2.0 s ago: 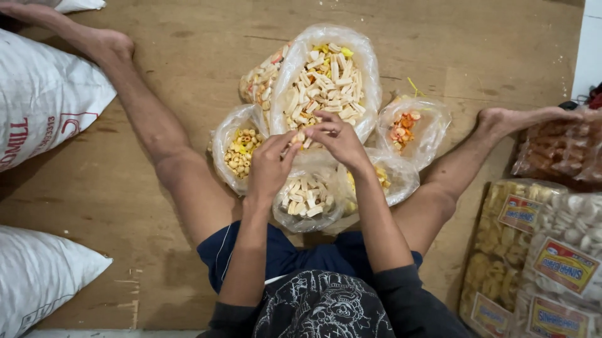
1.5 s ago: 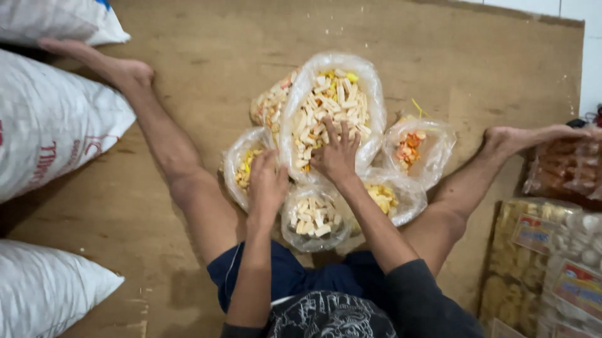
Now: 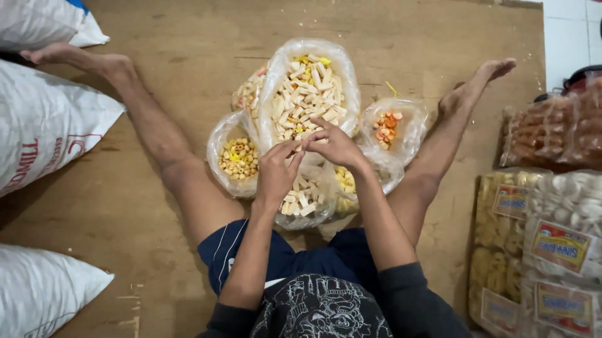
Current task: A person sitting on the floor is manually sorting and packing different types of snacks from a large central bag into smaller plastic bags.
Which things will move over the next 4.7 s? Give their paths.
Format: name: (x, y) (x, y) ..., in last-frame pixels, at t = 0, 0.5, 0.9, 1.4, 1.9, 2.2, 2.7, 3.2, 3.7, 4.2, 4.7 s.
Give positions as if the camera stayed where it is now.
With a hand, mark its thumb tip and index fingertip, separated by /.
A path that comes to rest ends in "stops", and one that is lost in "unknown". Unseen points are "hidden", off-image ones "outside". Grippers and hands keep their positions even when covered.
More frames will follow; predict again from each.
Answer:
pale cracker stick: hidden hidden hidden (264, 152) (276, 156) (281, 158) (278, 158) hidden hidden hidden hidden
left hand: (303, 153)/(303, 142) (267, 154)/(261, 137) (273, 154)/(270, 140) (269, 157)/(267, 144) (284, 157)/(287, 146) (288, 160)/(289, 148) (285, 159)/(287, 146) (274, 152)/(271, 141) (268, 156)/(260, 138) (277, 156)/(278, 142) (284, 155)/(285, 143)
right hand: (303, 149)/(302, 146) (305, 139)/(303, 132) (293, 136)/(297, 127) (294, 134)/(296, 125) (296, 134)/(297, 128) (296, 133)/(297, 127) (297, 132)/(301, 124) (285, 148)/(284, 135) (319, 126)/(318, 118) (313, 158)/(311, 156) (315, 144)/(314, 139)

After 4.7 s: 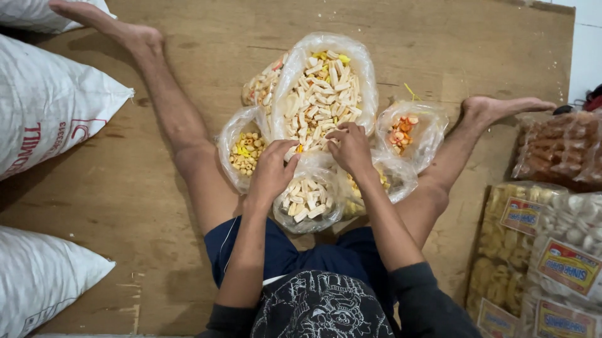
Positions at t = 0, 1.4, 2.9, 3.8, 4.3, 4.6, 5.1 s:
left hand: (297, 156)/(299, 143) (289, 148)/(289, 141) (292, 155)/(294, 143) (311, 192)/(312, 182) (308, 149)/(310, 135) (307, 152)/(309, 137) (306, 153)/(309, 142)
right hand: (328, 144)/(327, 139) (293, 146)/(288, 146) (323, 143)/(315, 129) (309, 187)/(311, 181) (337, 141)/(334, 133) (334, 138)/(332, 131) (333, 130)/(335, 130)

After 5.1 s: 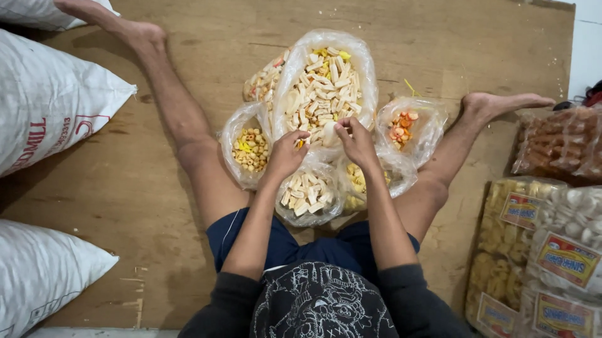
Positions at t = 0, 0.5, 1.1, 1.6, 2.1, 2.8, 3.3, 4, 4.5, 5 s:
cream snack piece: (347, 130) (312, 138) hidden hidden hidden hidden hidden hidden hidden hidden
left hand: (308, 147)/(311, 136) (305, 143)/(308, 133) (305, 145)/(307, 135) (301, 143)/(303, 129) (304, 152)/(305, 135) (305, 152)/(305, 136) (307, 152)/(307, 137) (314, 151)/(317, 131) (301, 180)/(304, 171) (300, 166)/(302, 155)
right hand: (335, 125)/(337, 125) (318, 142)/(314, 134) (306, 143)/(311, 134) (315, 184)/(315, 172) (333, 141)/(336, 139) (337, 136)/(340, 135) (337, 130)/(341, 131) (325, 146)/(325, 143) (319, 143)/(322, 138) (319, 142)/(326, 142)

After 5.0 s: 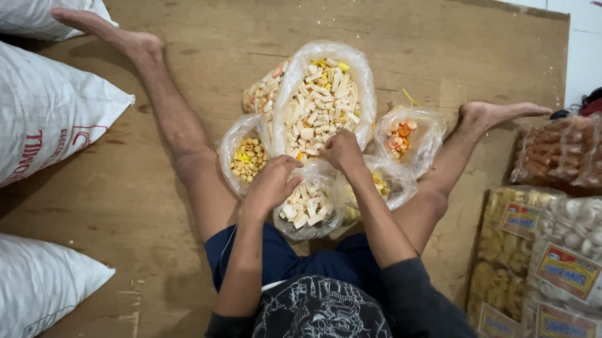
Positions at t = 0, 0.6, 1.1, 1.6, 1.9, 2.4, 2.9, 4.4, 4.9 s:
left hand: (300, 180)/(302, 168) (306, 213)/(309, 201) (301, 180)/(308, 168) (300, 168)/(310, 154) (301, 168)/(308, 155) (304, 170)/(311, 158) (304, 169)/(310, 157) (298, 195)/(295, 183) (317, 140)/(318, 136)
right hand: (318, 153)/(326, 153) (319, 173)/(320, 165) (317, 153)/(320, 150) (312, 152)/(310, 149) (309, 157)/(307, 152) (305, 160)/(302, 154) (309, 156)/(306, 151) (341, 167)/(338, 159) (301, 150)/(302, 148)

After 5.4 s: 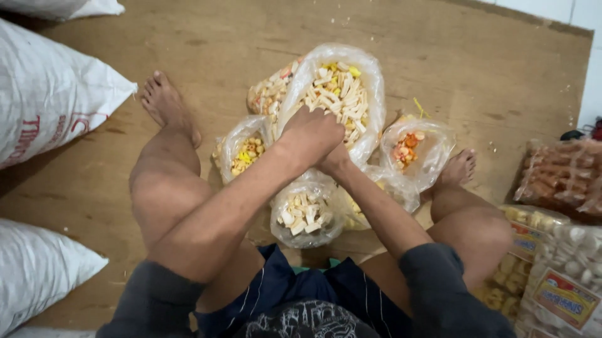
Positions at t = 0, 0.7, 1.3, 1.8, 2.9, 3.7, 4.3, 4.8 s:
left hand: (323, 138)/(329, 142) (318, 141)/(318, 143) (303, 165)/(304, 161) (307, 166)/(307, 163) (357, 158)/(347, 153) (405, 124)/(407, 131) (362, 70)/(372, 79) (343, 59)/(355, 70)
right hand: (302, 155)/(304, 153) (332, 146)/(331, 142) (376, 195)/(378, 196) (320, 167)/(323, 163) (359, 163)/(361, 158) (432, 146)/(428, 147) (372, 148)/(354, 147) (333, 157)/(336, 152)

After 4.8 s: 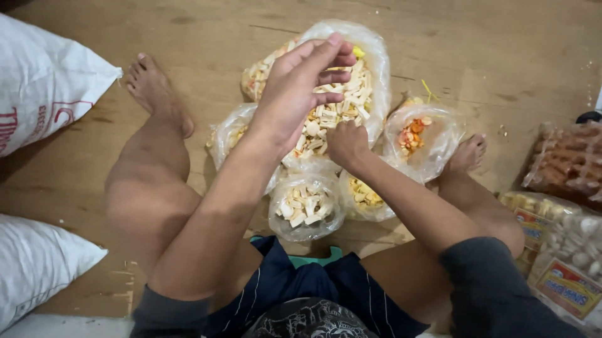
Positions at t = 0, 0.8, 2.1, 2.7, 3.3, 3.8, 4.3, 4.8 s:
left hand: (337, 41)/(352, 54) (336, 82)/(334, 75) (364, 149)/(365, 134) (295, 160)/(304, 146) (298, 151)/(305, 138) (302, 154)/(303, 141) (305, 152)/(306, 140) (307, 153)/(308, 137)
right hand: (332, 144)/(334, 139) (333, 148)/(340, 136) (366, 152)/(371, 138) (348, 147)/(342, 142) (339, 141)/(338, 145) (340, 141)/(341, 147) (339, 148)/(339, 137) (338, 150)/(337, 133)

